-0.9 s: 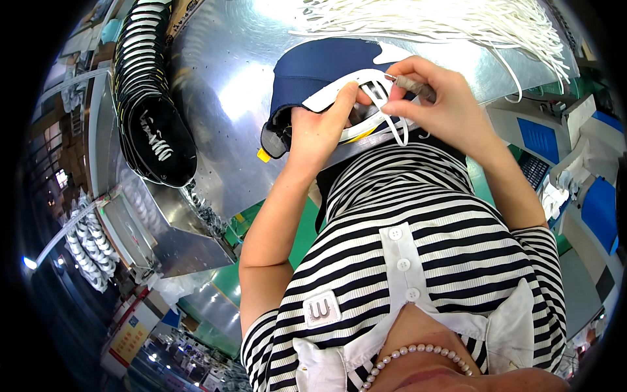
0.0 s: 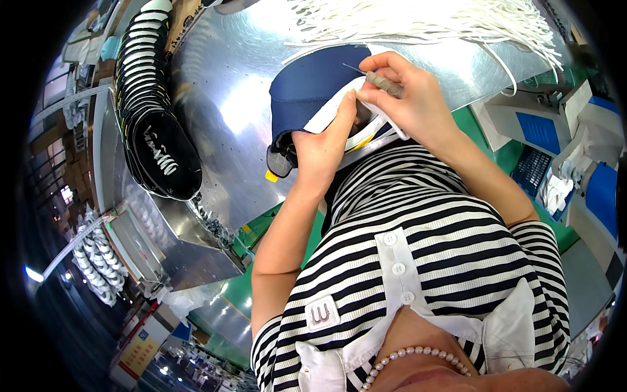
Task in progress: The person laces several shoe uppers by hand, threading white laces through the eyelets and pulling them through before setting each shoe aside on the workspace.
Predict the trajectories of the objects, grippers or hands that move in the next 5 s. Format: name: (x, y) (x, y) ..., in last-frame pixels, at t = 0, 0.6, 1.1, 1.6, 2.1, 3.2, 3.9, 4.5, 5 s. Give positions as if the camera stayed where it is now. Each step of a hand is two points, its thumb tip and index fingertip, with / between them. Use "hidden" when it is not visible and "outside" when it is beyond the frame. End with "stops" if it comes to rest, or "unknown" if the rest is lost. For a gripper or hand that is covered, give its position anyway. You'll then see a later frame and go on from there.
navy and white shoe upper: (333, 103) (340, 101) (331, 102) (330, 102) (328, 102) (330, 98) (323, 110) (327, 113) (324, 115)
white shoelace: (387, 120) (384, 117) (374, 110) (369, 103) (359, 93) (360, 79) (366, 121) (362, 112) (351, 107)
lacing awl with gray handle: (383, 83) (403, 95) (390, 75) (376, 57) (362, 39) hidden (378, 96) (365, 73) (391, 96)
left hand: (353, 94)/(353, 92) (352, 95)/(354, 99) (338, 95)/(349, 106) (338, 114)/(339, 103) (349, 127)/(341, 124) (355, 123)/(343, 111) (356, 134)/(346, 134) (357, 128)/(311, 94) (340, 107)/(311, 94)
right hand: (363, 92)/(368, 75) (381, 95)/(385, 92) (374, 67)/(378, 63) (347, 53)/(350, 50) (366, 45)/(358, 38) (365, 115)/(371, 102) (367, 107)/(357, 98) (342, 80)/(335, 73) (361, 98)/(362, 90)

